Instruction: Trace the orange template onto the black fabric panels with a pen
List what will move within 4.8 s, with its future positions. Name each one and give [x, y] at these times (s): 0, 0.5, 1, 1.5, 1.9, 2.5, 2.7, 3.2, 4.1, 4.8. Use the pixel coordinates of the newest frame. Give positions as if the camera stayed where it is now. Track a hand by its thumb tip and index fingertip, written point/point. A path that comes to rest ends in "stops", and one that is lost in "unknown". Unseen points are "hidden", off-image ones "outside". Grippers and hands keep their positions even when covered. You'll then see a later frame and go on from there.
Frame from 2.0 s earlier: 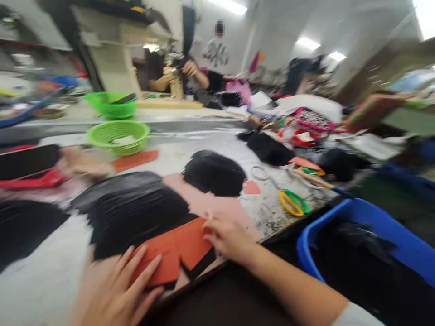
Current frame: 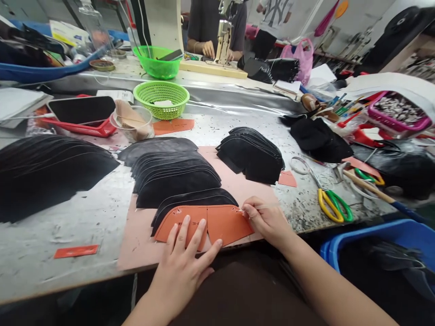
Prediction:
orange template: [206, 224] [206, 225] [176, 226] [179, 227] [204, 227] [215, 198] [197, 216] [199, 219] [198, 217] [194, 218]
white pen: [241, 211] [237, 210] [237, 211] [237, 213] [237, 214] [251, 186] [226, 201] [245, 227] [231, 201] [197, 205]
left hand: [215, 265]/[220, 241] [213, 265]/[220, 242] [211, 262]/[223, 244] [210, 262]/[222, 245] [211, 267]/[220, 244] [206, 261]/[210, 244] [211, 267]/[213, 237] [213, 266]/[214, 238] [215, 263]/[216, 234] [212, 265]/[216, 235]
right hand: [246, 204]/[243, 213] [239, 201]/[238, 212] [178, 211]/[179, 220] [181, 212]/[181, 220] [223, 216]/[227, 214] [235, 186]/[239, 184] [215, 204]/[216, 201] [234, 224]/[229, 221] [234, 194]/[231, 202] [201, 197]/[199, 205]

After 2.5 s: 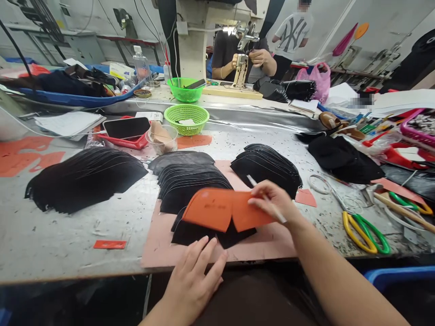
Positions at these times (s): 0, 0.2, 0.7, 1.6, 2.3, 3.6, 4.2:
orange template: [231, 208] [214, 223] [215, 227] [214, 226] [210, 226] [213, 225] [245, 191]
white pen: [267, 199] [242, 213] [260, 240] [247, 213] [215, 213] [242, 220] [284, 192]
left hand: [220, 269]/[225, 252] [225, 277]/[228, 246] [227, 276]/[229, 247] [228, 274]/[231, 243] [226, 276]/[231, 245] [224, 274]/[230, 248] [224, 270]/[226, 243]
right hand: [251, 198]/[255, 197] [231, 214]/[231, 211] [249, 236]/[244, 233] [250, 206]/[247, 214] [219, 206]/[216, 213] [234, 218]/[238, 217] [268, 189]/[271, 189]

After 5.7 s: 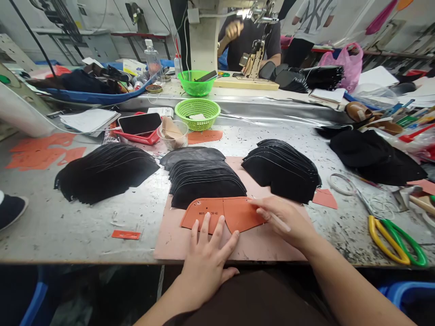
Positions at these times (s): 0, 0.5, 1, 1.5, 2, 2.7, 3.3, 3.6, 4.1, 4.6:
orange template: [223, 214] [221, 211] [210, 216] [202, 218] [202, 219] [255, 182] [277, 180] [226, 213] [221, 231] [222, 233]
white pen: [275, 218] [267, 191] [211, 201] hidden hidden [307, 191] [321, 196] [264, 208] [264, 249] [267, 257]
fanned stack of black fabric panels: [205, 179] [205, 179] [205, 179] [205, 179] [205, 179] [205, 179] [213, 194] stops
black fabric panel: hidden hidden hidden hidden hidden [244, 195] [280, 174] stops
black fabric panel: hidden hidden hidden hidden hidden [199, 196] [225, 215] [230, 245] hidden hidden
left hand: [240, 271]/[237, 233] [238, 266]/[237, 230] [238, 270]/[238, 231] [236, 271]/[236, 232] [237, 270]/[237, 232] [229, 247]/[229, 216] [229, 230]/[226, 198] [229, 270]/[237, 252] [229, 278]/[237, 251] [230, 280]/[238, 254]
right hand: [258, 208]/[249, 206] [253, 191]/[252, 200] [215, 196]/[213, 202] [198, 200]/[197, 207] [194, 206]/[194, 211] [285, 186]/[290, 188] [305, 188]/[305, 187] [251, 208]/[252, 208] [249, 258]/[248, 247] [254, 256]/[252, 248]

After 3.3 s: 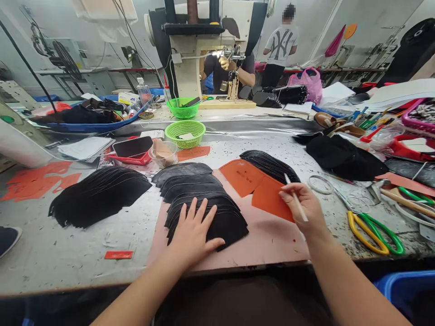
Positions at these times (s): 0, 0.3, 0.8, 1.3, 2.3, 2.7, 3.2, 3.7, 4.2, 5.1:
orange template: [258, 187] [215, 223] [213, 241] [214, 244] [213, 244] [213, 243] [197, 245] [187, 245] [211, 246] [207, 228]
white pen: [296, 198] [248, 215] [253, 256] [256, 262] [250, 242] [246, 237] [245, 236] [243, 235] [242, 234] [238, 221]
black fabric panel: [216, 226] [220, 255] hidden hidden hidden hidden hidden hidden hidden hidden
left hand: [221, 241]/[216, 209] [220, 280]/[227, 260] [223, 290]/[227, 260] [224, 292]/[229, 263] [223, 287]/[227, 261] [222, 285]/[227, 261] [220, 288]/[227, 264] [217, 282]/[226, 265] [217, 283]/[224, 264] [226, 286]/[222, 256]
right hand: [281, 193]/[283, 192] [237, 216]/[238, 216] [240, 267]/[238, 255] [244, 263]/[241, 256] [252, 232]/[251, 241] [245, 228]/[244, 236] [193, 226]/[193, 233] [183, 230]/[185, 236] [231, 238]/[233, 238] [226, 214]/[226, 215]

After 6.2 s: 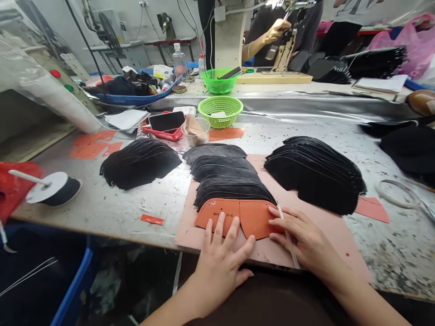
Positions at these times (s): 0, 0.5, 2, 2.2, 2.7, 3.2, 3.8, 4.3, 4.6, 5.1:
orange template: [238, 216] [237, 213] [217, 218] [220, 215] [237, 214] [300, 166] [235, 204] [239, 209] stops
white pen: [287, 235] [285, 206] hidden hidden [280, 208] [359, 181] [273, 205] [292, 229] [291, 234] [292, 235]
black fabric panel: hidden hidden hidden hidden hidden [296, 187] [309, 176] stops
left hand: [254, 271]/[255, 237] [252, 265]/[254, 231] [249, 261]/[254, 234] [248, 258]/[255, 234] [249, 261]/[253, 232] [252, 257]/[250, 223] [256, 266]/[254, 236] [261, 275]/[257, 232] [259, 275]/[258, 232] [258, 273]/[259, 233]
right hand: [274, 231]/[269, 225] [288, 201]/[278, 204] [209, 202]/[209, 209] [222, 199]/[219, 205] [263, 206]/[271, 203] [330, 177]/[338, 180] [261, 196]/[264, 199] [277, 225]/[278, 225] [278, 224]/[275, 225] [278, 227]/[274, 227]

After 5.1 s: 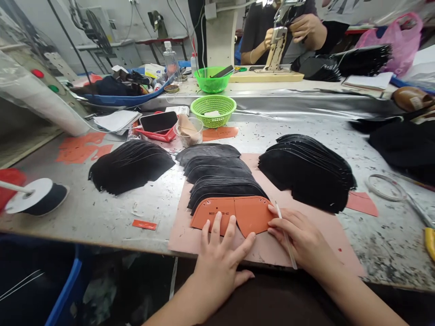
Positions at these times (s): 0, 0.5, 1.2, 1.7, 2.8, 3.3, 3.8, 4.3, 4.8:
orange template: [234, 214] [230, 210] [232, 214] [211, 219] hidden hidden [348, 155] [240, 217] [239, 221]
white pen: [285, 235] [294, 193] [287, 190] hidden hidden hidden [427, 206] [286, 215] [295, 247]
black fabric panel: hidden hidden hidden hidden hidden hidden [312, 176] [304, 173] [304, 173]
left hand: [253, 275]/[253, 234] [254, 264]/[252, 227] [250, 267]/[252, 230] [248, 263]/[249, 232] unknown
right hand: [271, 227]/[268, 227] [274, 192]/[268, 202] [255, 188]/[251, 197] [206, 199]/[207, 208] unknown

